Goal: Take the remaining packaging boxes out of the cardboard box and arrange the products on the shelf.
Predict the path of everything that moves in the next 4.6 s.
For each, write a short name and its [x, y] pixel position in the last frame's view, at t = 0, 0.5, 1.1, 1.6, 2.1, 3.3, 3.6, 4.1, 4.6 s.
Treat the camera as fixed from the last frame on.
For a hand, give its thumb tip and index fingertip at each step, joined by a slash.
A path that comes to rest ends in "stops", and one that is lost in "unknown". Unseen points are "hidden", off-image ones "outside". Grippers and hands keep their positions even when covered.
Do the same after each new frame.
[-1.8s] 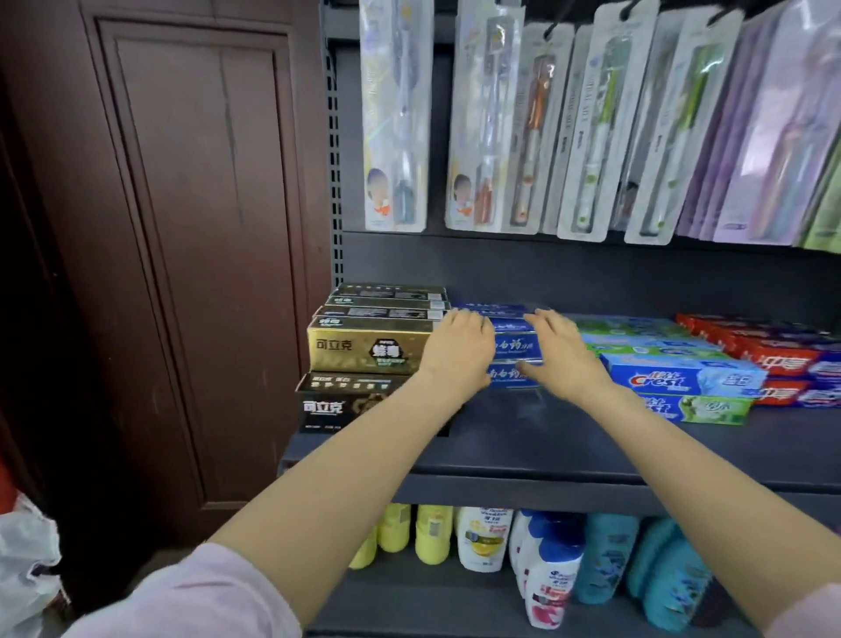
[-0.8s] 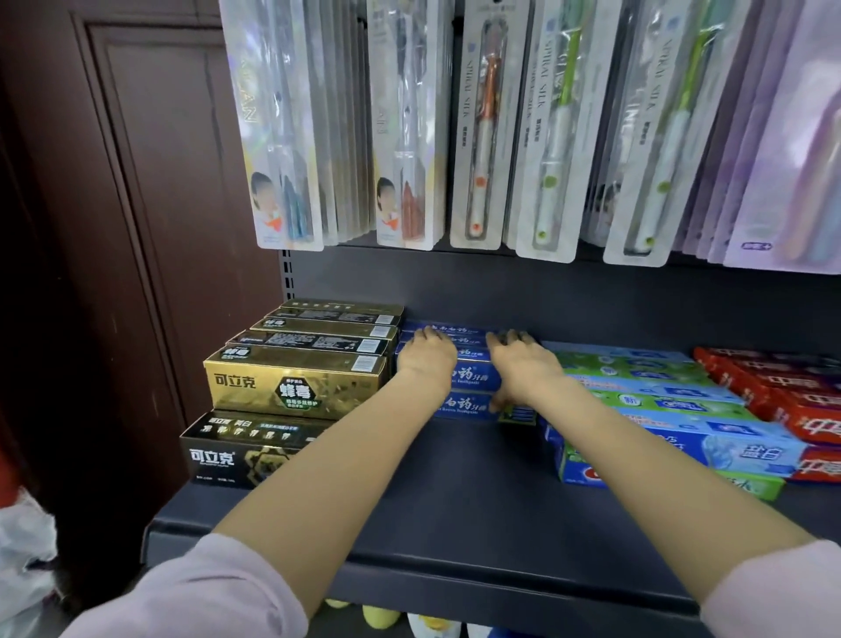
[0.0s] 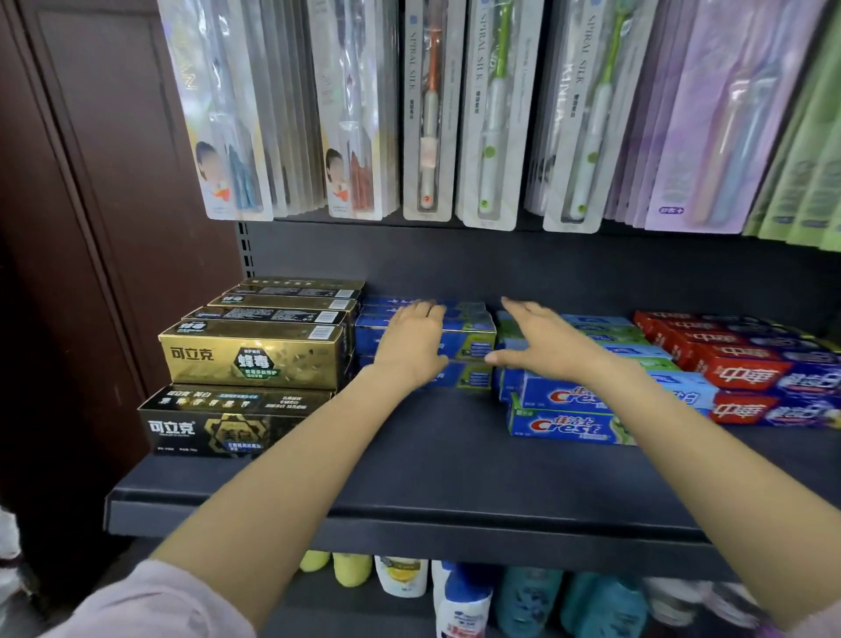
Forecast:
stack of blue-green Crest toothpaste boxes: [598, 379] [598, 379] [591, 381] [585, 380] [593, 381] [579, 382] [589, 383] [579, 381] [577, 376]
left hand: [445, 353]/[440, 298] [519, 385]/[526, 332] [487, 322]/[490, 314] [489, 316]/[490, 312] [483, 335]/[494, 317] [531, 381]/[504, 350] [550, 381]/[518, 400] [554, 418]/[538, 322] [548, 416]/[530, 336]
right hand: [482, 355]/[502, 290] [565, 429]/[565, 331] [568, 319]/[579, 317] [554, 316]/[562, 316] [560, 344]/[563, 337] [590, 425]/[624, 340] [579, 421]/[585, 341] [604, 431]/[605, 337] [633, 426]/[599, 343]

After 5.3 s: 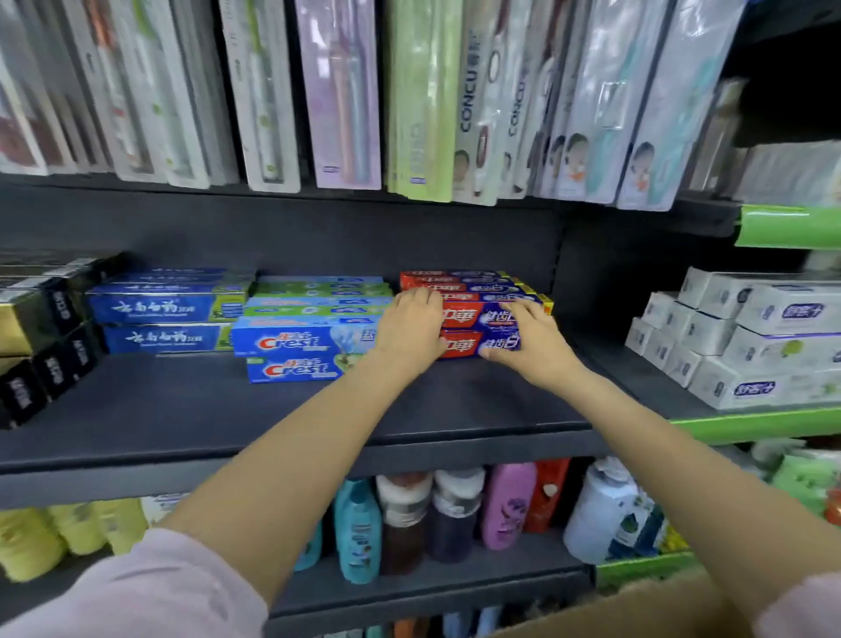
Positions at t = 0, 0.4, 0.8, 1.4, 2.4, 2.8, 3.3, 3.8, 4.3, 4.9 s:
stack of red and blue toothpaste boxes: [473, 313] [470, 315] [457, 314] [450, 313] [448, 314] [460, 311] stops
left hand: [444, 333]/[435, 295] [463, 350]/[461, 279] [462, 344]/[455, 268] [456, 343]/[451, 271] [454, 338]/[434, 270] [412, 334]/[356, 291] [412, 343]/[356, 290] [393, 370]/[365, 289] [405, 350]/[368, 290] [453, 328]/[448, 279]
right hand: [475, 350]/[499, 299] [510, 337]/[537, 278] [494, 332]/[509, 287] [486, 334]/[484, 297] [507, 274]/[504, 274] [435, 321]/[430, 276] [439, 327]/[425, 282] [420, 364]/[390, 349] [445, 333]/[440, 292] [499, 337]/[513, 321]

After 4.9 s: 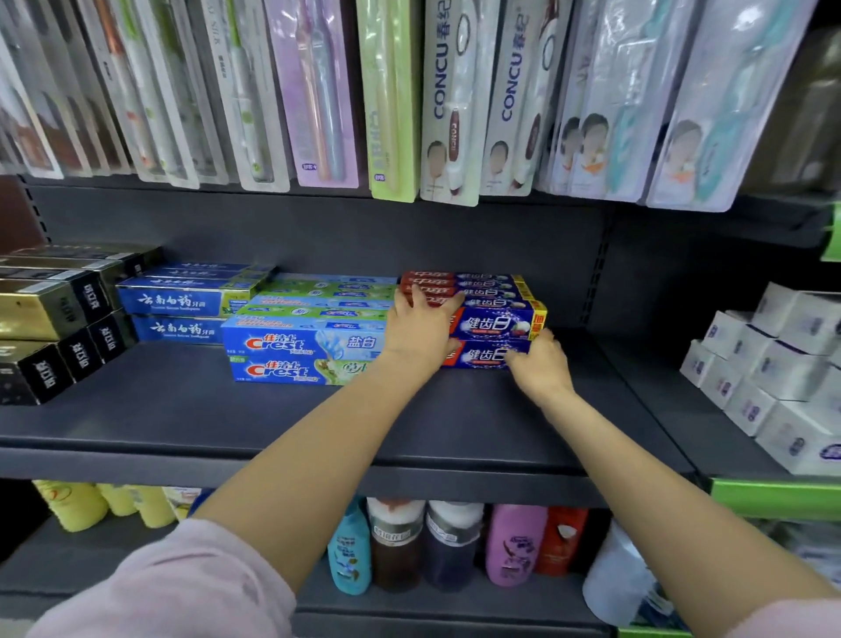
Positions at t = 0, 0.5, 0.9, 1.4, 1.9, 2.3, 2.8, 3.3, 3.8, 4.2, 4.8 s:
left hand: [457, 340]/[456, 284] [457, 347]/[452, 284] [464, 343]/[438, 282] [460, 334]/[421, 297] [461, 339]/[419, 280] [460, 338]/[417, 281] [437, 342]/[418, 294] [439, 343]/[418, 274] [447, 332]/[443, 301] [442, 442]/[436, 438] outside
right hand: [510, 352]/[533, 335] [519, 351]/[527, 335] [512, 338]/[529, 326] [502, 324]/[525, 307] [492, 341]/[527, 295] [494, 339]/[527, 296] [503, 349]/[518, 291] [500, 348]/[495, 282] [495, 341]/[496, 290] [488, 475]/[484, 459] outside

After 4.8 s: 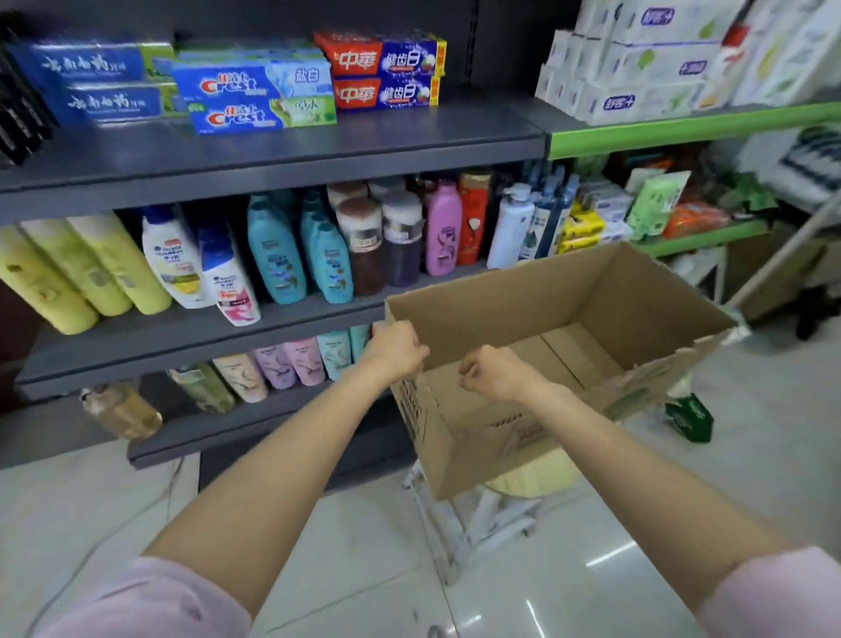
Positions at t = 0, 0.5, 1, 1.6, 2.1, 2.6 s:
open brown cardboard box: [552, 355] [537, 378] [719, 503] outside outside outside
left hand: [420, 349]/[417, 355] [518, 459]/[518, 455] outside/[807, 632] outside outside outside
right hand: [459, 380]/[459, 377] [571, 445]/[619, 402] outside outside outside outside

